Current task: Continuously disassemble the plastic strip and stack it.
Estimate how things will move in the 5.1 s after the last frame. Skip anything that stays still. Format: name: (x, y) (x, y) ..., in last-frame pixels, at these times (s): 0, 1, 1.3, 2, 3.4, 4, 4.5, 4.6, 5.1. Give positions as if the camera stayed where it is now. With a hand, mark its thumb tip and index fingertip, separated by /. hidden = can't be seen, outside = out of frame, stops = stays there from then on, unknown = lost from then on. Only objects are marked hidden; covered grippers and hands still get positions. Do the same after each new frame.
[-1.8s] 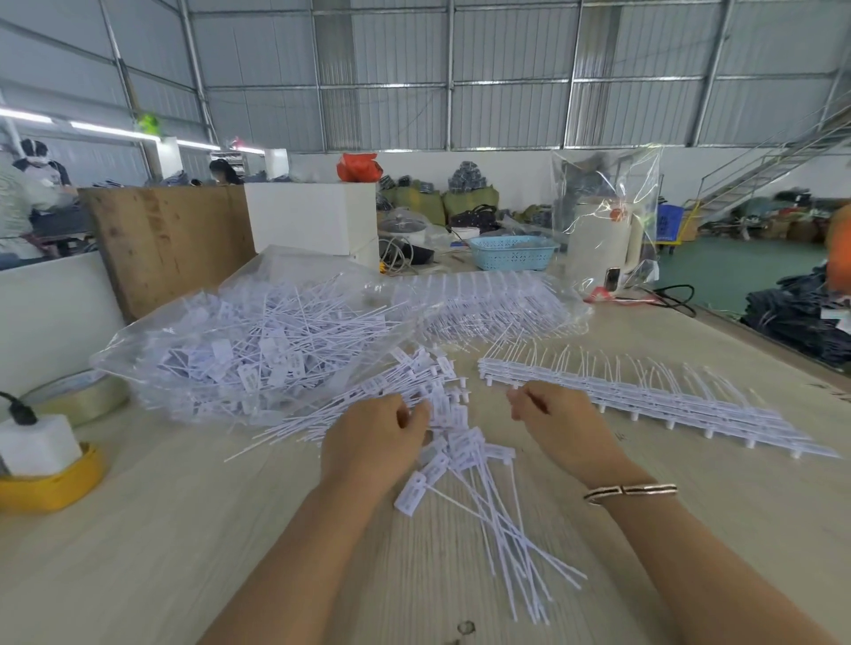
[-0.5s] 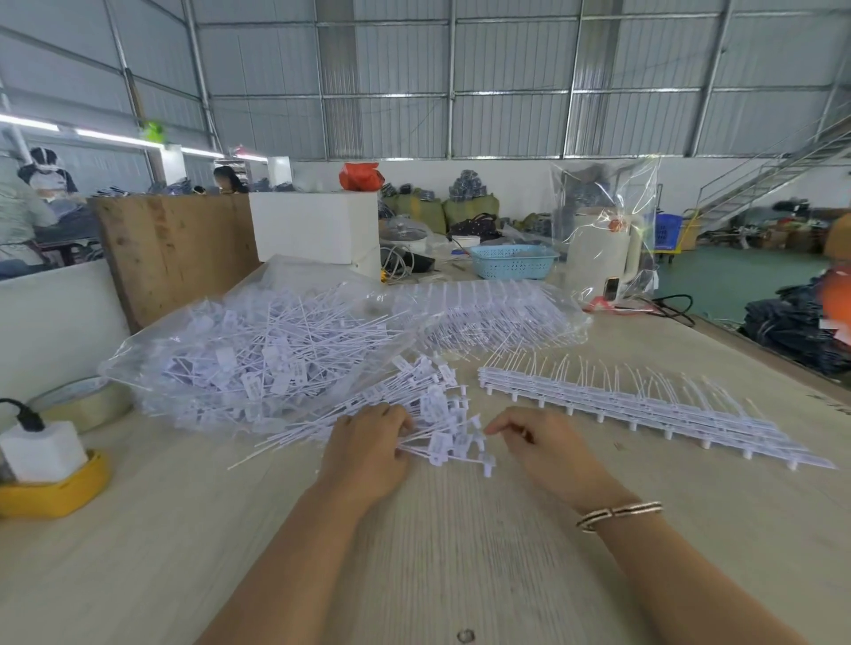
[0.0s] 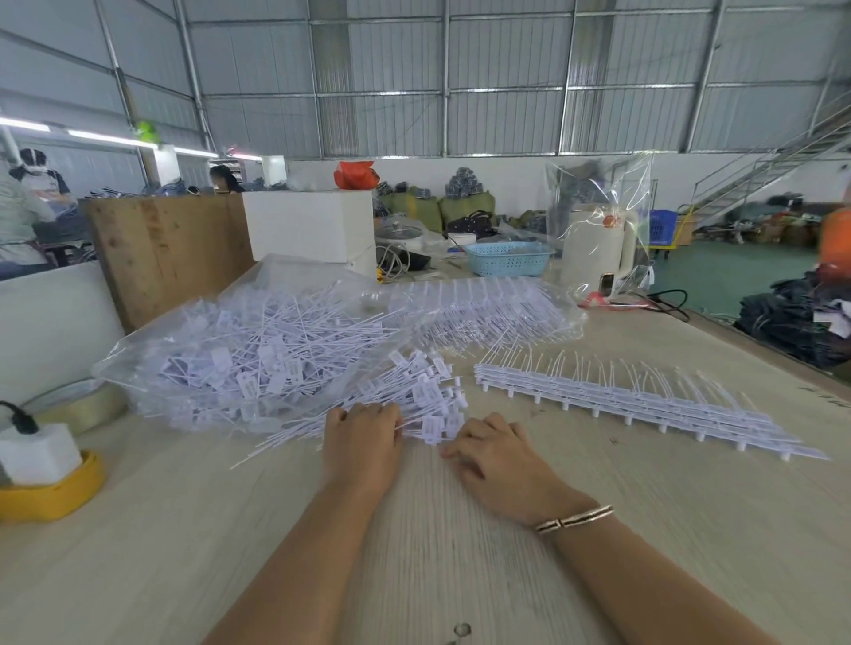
white plastic strip of tag ties: (633, 402) (636, 401) (651, 427) (605, 449) (317, 489) (300, 493) stops
left hand: (400, 422)/(400, 419) (486, 479)/(489, 487) (484, 460)/(494, 465) (488, 385)/(500, 397) (454, 433)/(446, 455) (461, 462)/(437, 480) (459, 469)/(446, 486) (460, 474)/(449, 491) (457, 458)/(446, 480)
right hand: (452, 455)/(434, 444) (548, 394)/(548, 384) (549, 404)/(536, 383) (517, 386)/(512, 405) (481, 460)/(474, 436) (473, 466)/(473, 456) (466, 475)/(466, 462) (467, 485)/(469, 472) (462, 460)/(460, 451)

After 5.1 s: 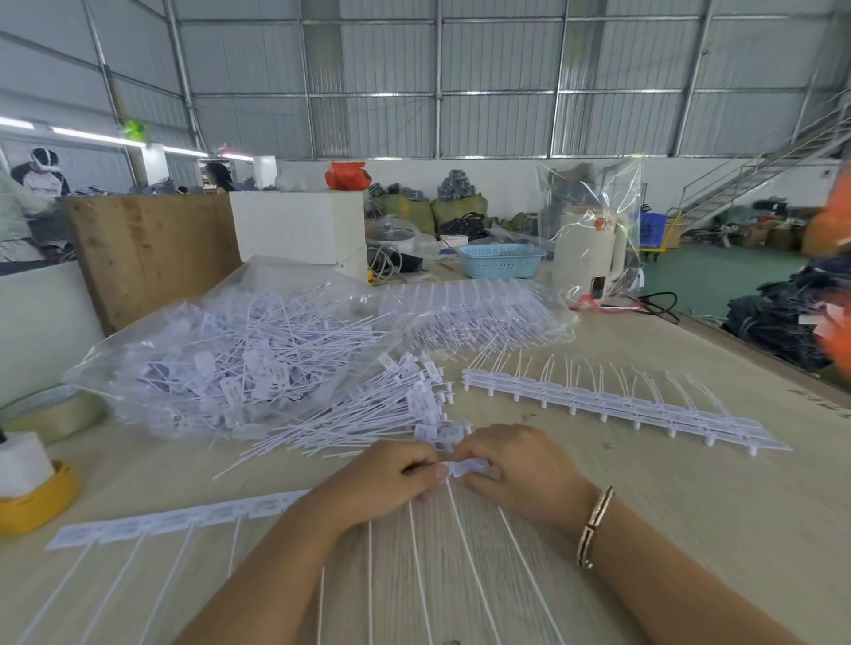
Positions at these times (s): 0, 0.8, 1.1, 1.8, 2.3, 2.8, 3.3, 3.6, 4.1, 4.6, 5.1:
white plastic strip of tag ties: (277, 505) (264, 507) (262, 507) (278, 504) (297, 502) (289, 503) (288, 502) (284, 503) (285, 502) (284, 504) (297, 501)
white plastic tag tie: hidden (525, 480) (504, 499) (530, 531) stops
white plastic tag tie: hidden hidden hidden hidden hidden hidden hidden (497, 506) (508, 497) (503, 502) (504, 530)
left hand: (447, 466)/(436, 489) (450, 466)/(437, 488) (442, 474)/(439, 492) (432, 448)/(448, 438) (446, 463)/(436, 493) (447, 462)/(437, 485) (449, 472)/(433, 490) (452, 467)/(439, 485) (452, 467)/(441, 494) (440, 461)/(441, 458) (437, 459)/(438, 454)
right hand: (452, 467)/(450, 458) (487, 430)/(487, 446) (466, 472)/(466, 458) (448, 481)/(437, 458) (456, 473)/(449, 449) (451, 463)/(446, 454) (453, 457)/(460, 471) (455, 448)/(459, 463) (472, 448)/(472, 439) (466, 441)/(463, 437) (453, 465)/(443, 440)

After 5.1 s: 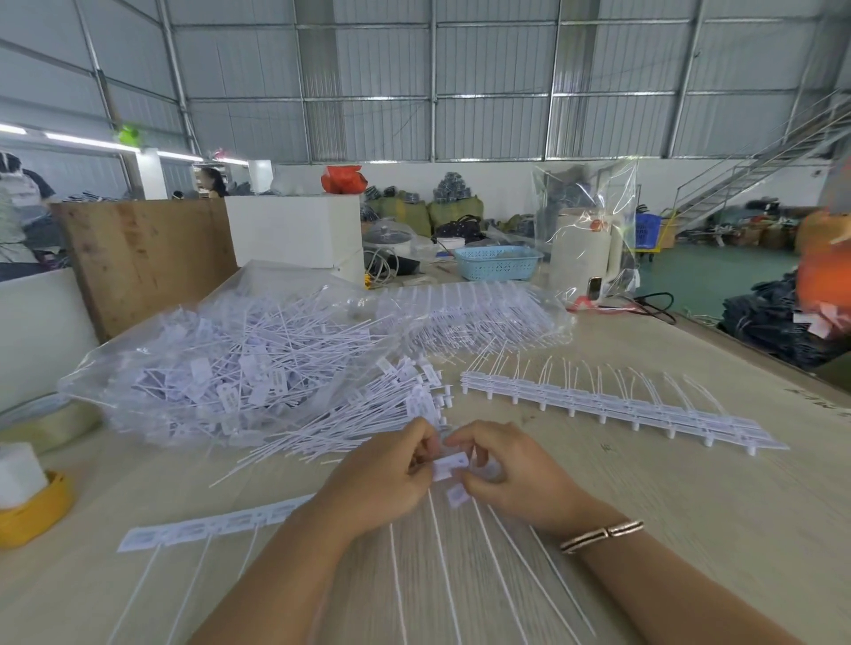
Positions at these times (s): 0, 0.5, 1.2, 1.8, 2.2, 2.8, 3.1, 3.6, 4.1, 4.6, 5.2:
white plastic strip of tag ties: (295, 508) (305, 513) (302, 512) (294, 514) (292, 513) (291, 510) (292, 509) (306, 507) (326, 490) stops
white plastic tag tie: hidden hidden hidden (496, 514) (488, 507) (502, 526) (513, 516) hidden hidden hidden hidden
left hand: (437, 464)/(437, 459) (443, 469)/(446, 478) (449, 478)/(439, 479) (448, 471)/(443, 469) (445, 458)/(438, 457) (429, 462)/(427, 464) (436, 469)/(435, 471) (437, 462)/(439, 448) (421, 448)/(423, 466) (445, 454)/(438, 461) (447, 455)/(441, 458)
right hand: (453, 470)/(443, 444) (448, 484)/(449, 454) (455, 472)/(451, 460) (449, 453)/(454, 460) (452, 443)/(457, 462) (440, 494)/(437, 471) (465, 471)/(449, 465) (436, 470)/(438, 442) (453, 464)/(447, 451) (447, 459)/(446, 441) (456, 451)/(455, 458)

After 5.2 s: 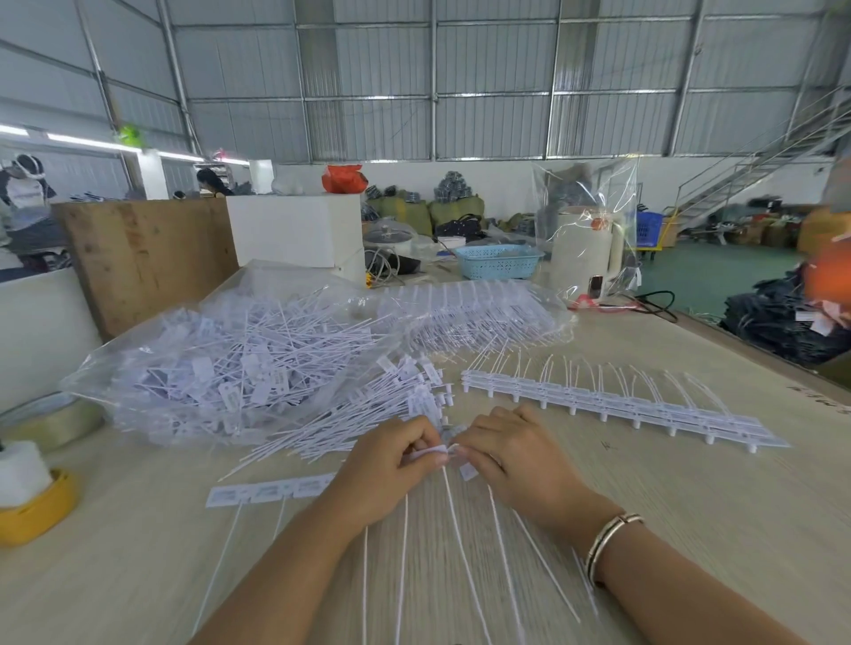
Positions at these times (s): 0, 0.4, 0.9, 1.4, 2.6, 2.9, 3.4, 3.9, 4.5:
white plastic strip of tag ties: (332, 483) (330, 482) (324, 487) (337, 486) (360, 480) (363, 478) (356, 477) (356, 470) (344, 472)
white plastic tag tie: hidden (496, 495) (511, 505) hidden hidden hidden hidden hidden hidden
white plastic tag tie: hidden hidden hidden hidden hidden hidden (488, 501) (492, 469) (495, 513)
left hand: (448, 452)/(441, 455) (451, 449)/(448, 451) (428, 448)/(439, 452) (434, 452)/(450, 419) (449, 452)/(441, 454) (452, 454)/(442, 454) (453, 455)/(443, 456) (450, 446)/(444, 445) (433, 445)/(436, 449)
right hand: (457, 448)/(456, 455) (459, 437)/(452, 455) (462, 471)/(460, 454) (437, 476)/(439, 457) (457, 450)/(448, 450) (456, 450)/(446, 452) (454, 438)/(454, 451) (472, 420)/(468, 445) (446, 484)/(443, 465)

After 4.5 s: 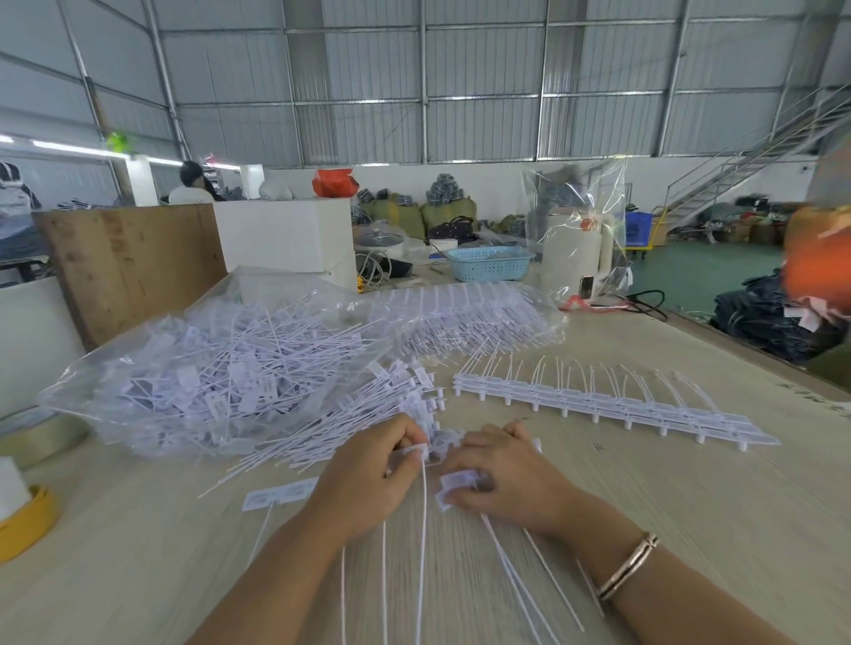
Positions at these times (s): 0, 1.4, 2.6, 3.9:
white plastic strip of tag ties: (332, 481) (385, 471) (383, 459) (406, 470)
left hand: (423, 451)/(426, 455) (436, 458)/(431, 463) (440, 444)/(434, 441) (422, 439)/(436, 424)
right hand: (437, 490)/(434, 471) (439, 465)/(443, 459) (445, 438)/(450, 465) (438, 465)/(424, 442)

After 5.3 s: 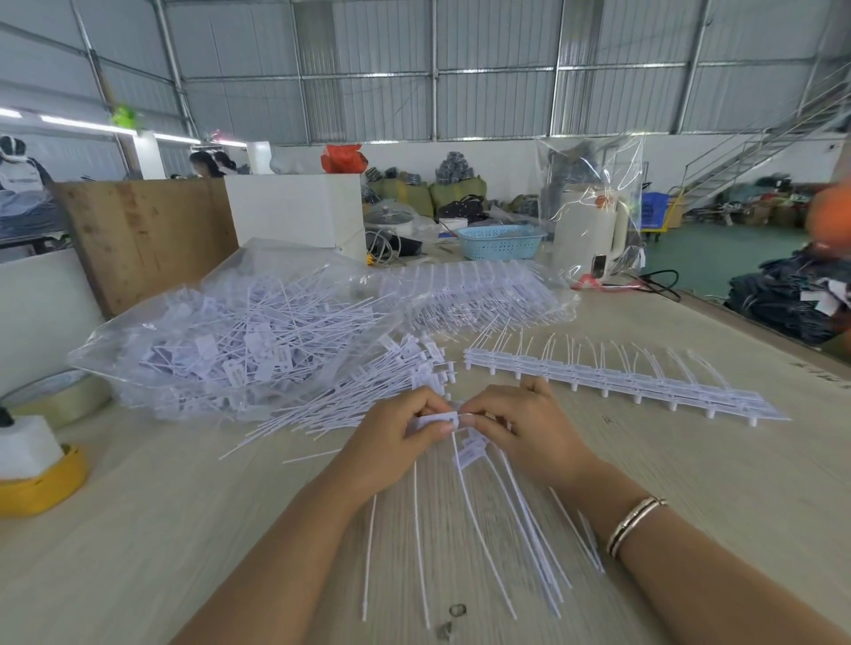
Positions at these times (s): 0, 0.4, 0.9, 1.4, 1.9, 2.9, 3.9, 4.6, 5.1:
white plastic strip of tag ties: (414, 452) (398, 455) (415, 460) (439, 448) (443, 450) (427, 445) (440, 445) (453, 441) (443, 448)
white plastic tag tie: (505, 465) (518, 452) hidden hidden hidden hidden hidden hidden hidden
white plastic tag tie: hidden hidden hidden hidden hidden (501, 469) (511, 497) hidden hidden
left hand: (455, 424)/(458, 421) (435, 413)/(443, 412) (436, 409)/(442, 399) (444, 420)/(451, 395) (442, 416)/(427, 439) (449, 413)/(432, 420) (423, 416)/(449, 413) (441, 415)/(444, 422) (441, 412)/(445, 415)
right hand: (460, 414)/(454, 417) (480, 410)/(483, 400) (440, 439)/(434, 405) (453, 426)/(447, 406) (451, 425)/(447, 407) (461, 402)/(455, 411) (467, 407)/(459, 400) (459, 417)/(454, 402) (467, 405)/(458, 413)

